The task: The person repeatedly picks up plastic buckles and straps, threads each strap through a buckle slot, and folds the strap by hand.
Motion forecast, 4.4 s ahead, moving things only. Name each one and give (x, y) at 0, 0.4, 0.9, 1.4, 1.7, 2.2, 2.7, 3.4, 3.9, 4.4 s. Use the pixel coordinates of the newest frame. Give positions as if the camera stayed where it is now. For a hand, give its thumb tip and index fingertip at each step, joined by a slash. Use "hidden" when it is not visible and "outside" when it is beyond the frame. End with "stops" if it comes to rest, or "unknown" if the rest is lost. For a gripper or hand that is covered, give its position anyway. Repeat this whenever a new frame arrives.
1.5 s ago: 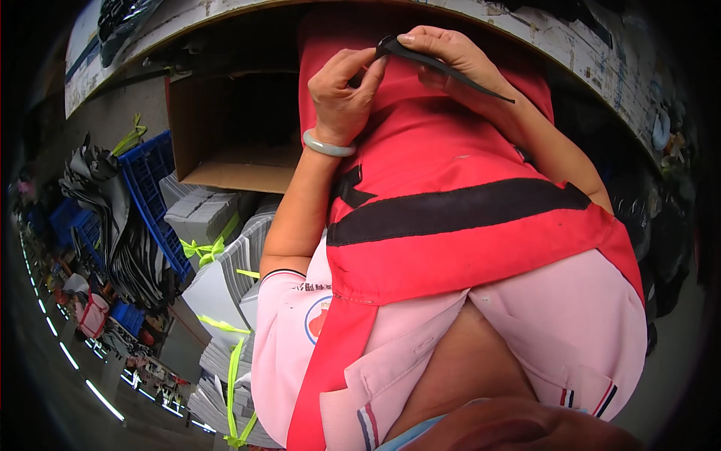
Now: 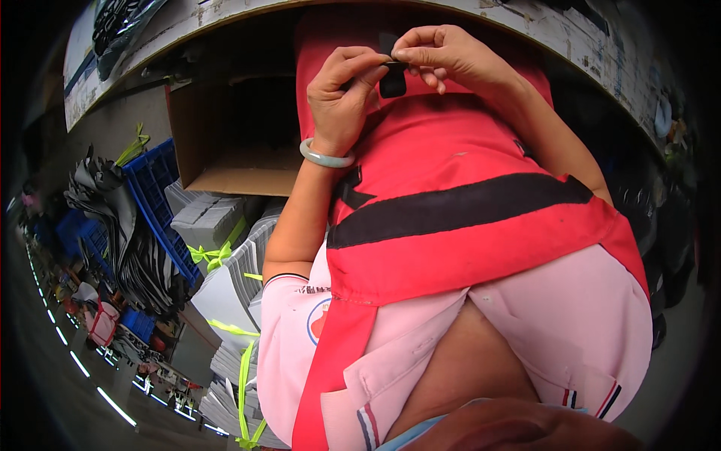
black fabric strap: (392, 77) (398, 62) (386, 81) outside hidden hidden hidden hidden hidden hidden
black plastic buckle: (393, 62) (401, 79) (386, 106) hidden hidden hidden hidden hidden hidden hidden
black plastic buckle: hidden hidden hidden (283, 97) (351, 67) (357, 62) (367, 52) (376, 42) (380, 48) (382, 46)
black fabric strap: hidden hidden hidden hidden hidden hidden (426, 92) (424, 84) (392, 47) (390, 60)
left hand: (381, 72)/(384, 60) (384, 84)/(391, 73) (366, 109)/(375, 102) (283, 99)/(279, 83) (359, 68)/(359, 46) (365, 66)/(360, 59) (373, 65)/(368, 53) (367, 58)/(374, 51) (366, 48)/(373, 42) (375, 58)/(372, 43)
right hand: (401, 53)/(397, 61) (405, 41)/(405, 46) (392, 62)/(395, 56) outside (450, 6)/outside (409, 31)/(397, 17) (386, 63)/(392, 75) (390, 43)/(379, 45) (403, 45)/(392, 35) (395, 37)/(387, 29)

